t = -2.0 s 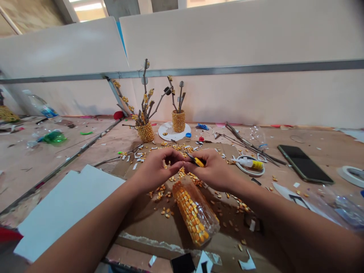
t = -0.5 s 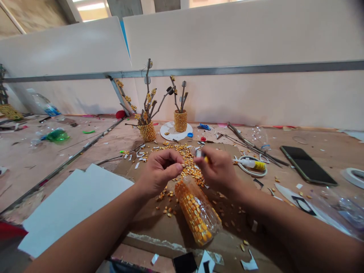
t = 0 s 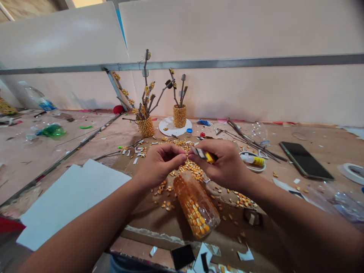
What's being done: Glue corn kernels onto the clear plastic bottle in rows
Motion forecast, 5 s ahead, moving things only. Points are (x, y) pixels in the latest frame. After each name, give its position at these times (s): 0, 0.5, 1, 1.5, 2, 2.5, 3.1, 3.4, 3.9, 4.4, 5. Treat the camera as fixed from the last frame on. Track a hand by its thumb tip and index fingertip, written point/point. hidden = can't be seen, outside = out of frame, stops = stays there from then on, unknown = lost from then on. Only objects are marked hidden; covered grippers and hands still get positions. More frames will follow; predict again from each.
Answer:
yellow utility knife: (208, 157) (215, 164) (212, 188) (208, 185) (207, 187) (206, 188) (224, 140) (216, 151) (208, 156) (213, 141) (207, 148)
left hand: (192, 159)/(185, 160) (187, 184)/(190, 166) (182, 195)/(183, 182) (184, 192)/(183, 183) (183, 192)/(183, 182) (184, 193)/(185, 182) (176, 192)/(183, 177) (180, 167)/(181, 165) (173, 154)/(173, 156) (183, 155)/(185, 155) (193, 163)/(189, 162)
right hand: (194, 159)/(195, 163) (195, 175)/(206, 177) (208, 204)/(217, 202) (205, 206)/(207, 198) (207, 206)/(206, 196) (205, 208)/(204, 197) (220, 148)/(222, 150) (217, 159)/(214, 159) (209, 162)/(209, 163) (194, 151)/(195, 154) (188, 166)/(192, 155)

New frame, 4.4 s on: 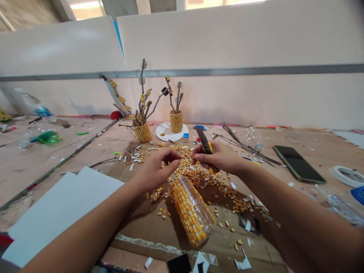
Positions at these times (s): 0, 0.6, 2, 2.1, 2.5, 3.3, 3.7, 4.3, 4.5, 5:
yellow utility knife: (208, 147) (202, 154) (202, 158) (202, 160) (202, 159) (202, 160) (196, 166) (199, 165) (197, 168) (191, 170)
left hand: (179, 161)/(181, 161) (188, 169)/(184, 168) (151, 177)/(152, 177) (148, 180)/(151, 179) (153, 178)/(153, 179) (153, 178)/(153, 180) (178, 167)/(172, 168) (179, 166)/(175, 165) (178, 161)/(173, 163) (180, 167)/(174, 168)
right hand: (189, 157)/(191, 160) (183, 172)/(188, 161) (196, 167)/(198, 169) (197, 169)/(199, 170) (194, 166)/(198, 167) (192, 164)/(198, 166) (183, 169)/(182, 168) (182, 167)/(185, 170) (183, 170)/(195, 174) (180, 175)/(191, 174)

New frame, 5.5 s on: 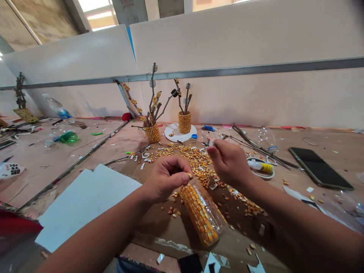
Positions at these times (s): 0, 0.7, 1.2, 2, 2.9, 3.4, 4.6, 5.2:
yellow utility knife: (209, 168) (218, 164) (218, 199) (216, 199) (222, 159) (220, 150) (214, 154) (213, 153)
left hand: (190, 176)/(187, 176) (198, 178)/(194, 167) (191, 202)/(193, 181) (192, 201)/(191, 184) (185, 200)/(190, 181) (176, 191)/(182, 181) (186, 187)/(193, 179) (189, 187)/(193, 181)
right hand: (206, 149)/(218, 161) (203, 169)/(209, 174) (220, 216)/(224, 215) (216, 217)/(217, 208) (211, 168)/(217, 171) (216, 153)/(218, 158) (215, 158)/(213, 159) (215, 158)/(213, 158)

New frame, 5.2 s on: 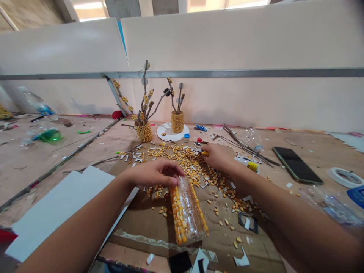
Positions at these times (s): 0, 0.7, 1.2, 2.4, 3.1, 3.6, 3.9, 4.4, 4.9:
clear plastic bottle covered with corn kernels: (188, 211) (187, 211) (187, 211) (187, 211) (187, 211) (187, 211) (187, 211) (182, 204) (181, 203)
yellow utility knife: (204, 152) (204, 146) (195, 153) (198, 163) (196, 161) (202, 166) (202, 165) (202, 205) (199, 197)
left hand: (180, 186)/(184, 180) (182, 165)/(181, 163) (185, 160)/(183, 161) (187, 161)/(181, 163) (184, 162)/(179, 166) (188, 164)/(182, 169) (182, 183)/(184, 169) (170, 200)/(174, 189) (171, 198)/(172, 187)
right hand: (206, 157)/(204, 157) (195, 152)/(194, 155) (180, 161)/(183, 161) (186, 166)/(199, 168) (186, 159)/(201, 164) (191, 166)/(185, 166) (191, 165)/(189, 165) (203, 220)/(206, 221) (199, 215)/(198, 212)

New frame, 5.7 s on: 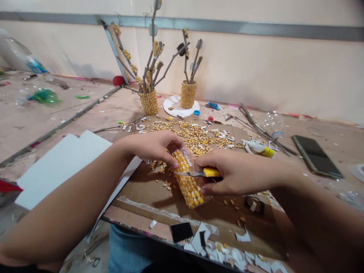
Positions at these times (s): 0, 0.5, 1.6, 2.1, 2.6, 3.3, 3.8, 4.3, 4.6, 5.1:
clear plastic bottle covered with corn kernels: (189, 178) (192, 177) (187, 177) (185, 179) (187, 178) (192, 179) (195, 171) (195, 163) (200, 158) (194, 159)
yellow utility knife: (210, 173) (215, 156) (226, 138) stops
white glue bottle with yellow label: (262, 149) (262, 149) (262, 149) (262, 149) (262, 149) (259, 142) (257, 138) (270, 138) (251, 101) (246, 117)
left hand: (179, 171)/(185, 162) (178, 169)/(187, 159) (184, 152)/(183, 151) (185, 154)/(183, 152) (185, 156)/(187, 152) (178, 175)/(194, 153) (175, 171)/(190, 152) (184, 149)/(184, 150) (196, 141)/(189, 149) (187, 145)/(184, 149)
right hand: (204, 192)/(207, 186) (200, 167)/(208, 169) (257, 131)/(261, 126) unknown

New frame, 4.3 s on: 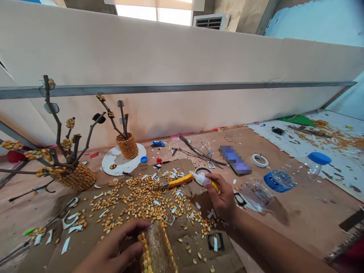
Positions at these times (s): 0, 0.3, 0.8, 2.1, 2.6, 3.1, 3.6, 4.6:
clear plastic bottle covered with corn kernels: (158, 253) (155, 258) (153, 250) (161, 270) outside outside stops
white glue bottle with yellow label: (207, 182) (172, 188) (173, 208) (175, 203) (179, 201) (173, 208) (181, 207) (181, 210)
left hand: (140, 242)/(145, 227) (147, 238)/(148, 230) (142, 235)/(144, 229) (149, 247)/(151, 230) (151, 261)/(152, 233) (155, 262)/(157, 237) (155, 261)/(158, 239) (156, 260)/(159, 239)
right hand: (208, 184)/(205, 178) (179, 188)/(175, 188) (168, 216)/(170, 203) (166, 210)/(171, 202) (171, 194)/(177, 203) (160, 205)/(173, 210) (167, 211)/(173, 211) (165, 214)/(176, 215)

